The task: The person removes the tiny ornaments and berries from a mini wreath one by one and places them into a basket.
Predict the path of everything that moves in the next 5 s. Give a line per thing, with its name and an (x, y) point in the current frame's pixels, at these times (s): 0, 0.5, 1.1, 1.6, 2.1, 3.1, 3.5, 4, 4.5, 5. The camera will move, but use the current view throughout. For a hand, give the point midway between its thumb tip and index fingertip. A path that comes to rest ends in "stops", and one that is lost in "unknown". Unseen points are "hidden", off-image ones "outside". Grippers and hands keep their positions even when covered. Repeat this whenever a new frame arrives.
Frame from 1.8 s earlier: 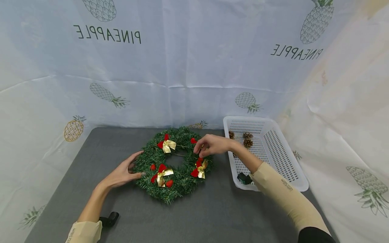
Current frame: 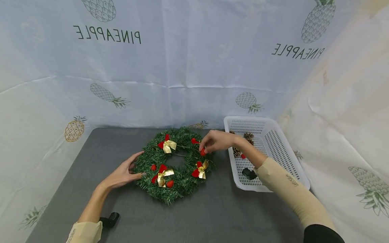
red berry ornament: (203, 153) (211, 148) (227, 144) (236, 144) (238, 150) (233, 153) (233, 154) (233, 154) (247, 179) (247, 179)
right hand: (202, 153) (211, 148) (228, 144) (238, 146) (240, 151) (237, 153) (236, 154) (236, 155) (237, 155) (236, 148)

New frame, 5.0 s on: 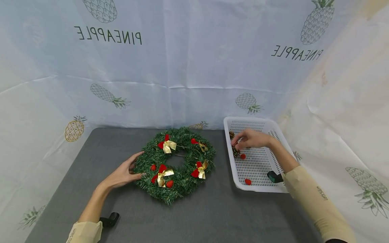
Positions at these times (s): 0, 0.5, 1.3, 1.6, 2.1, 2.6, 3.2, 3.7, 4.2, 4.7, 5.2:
red berry ornament: (170, 184) (170, 184) (170, 184) (170, 184) (170, 184) (170, 184) (170, 184) (169, 184) (172, 182) (183, 176) (201, 164)
right hand: (235, 148) (228, 143) (202, 146) (193, 152) (184, 166) (172, 177) (166, 187) (165, 188) (168, 188) (179, 181) (198, 167)

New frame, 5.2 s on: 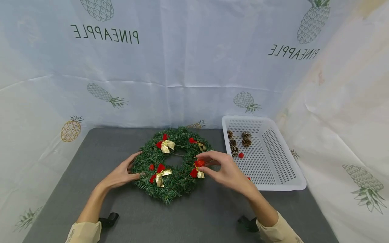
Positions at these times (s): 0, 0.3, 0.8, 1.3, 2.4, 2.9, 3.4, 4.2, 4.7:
red berry ornament: (200, 163) (219, 151) (242, 137) (248, 137) (250, 148) (250, 151) (248, 155) stops
right hand: (197, 166) (218, 154) (241, 140) (248, 139) (251, 151) (251, 154) (251, 153) (247, 145) (242, 138)

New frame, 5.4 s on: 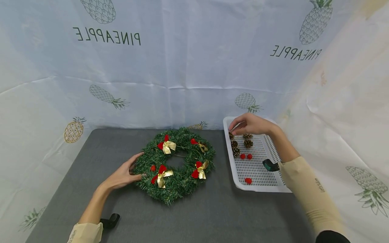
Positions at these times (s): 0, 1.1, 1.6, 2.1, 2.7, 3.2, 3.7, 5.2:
right hand: (233, 133) (210, 132) (200, 133) (184, 138) (168, 146) (156, 156) (153, 162) (148, 168)

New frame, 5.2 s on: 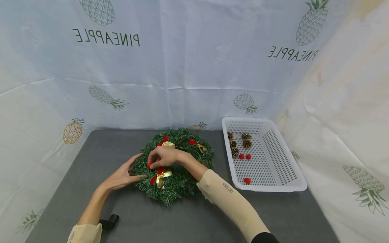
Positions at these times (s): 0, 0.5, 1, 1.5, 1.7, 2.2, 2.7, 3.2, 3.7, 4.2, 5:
red berry ornament: (150, 165) (154, 154) (165, 141) (187, 131) (196, 130) (217, 133) (231, 139) (243, 147) (246, 153) (247, 154) (250, 154)
right hand: (147, 168) (152, 156) (163, 144) (186, 134) (196, 133) (216, 135) (232, 141) (243, 149) (248, 155) (249, 156) (251, 157)

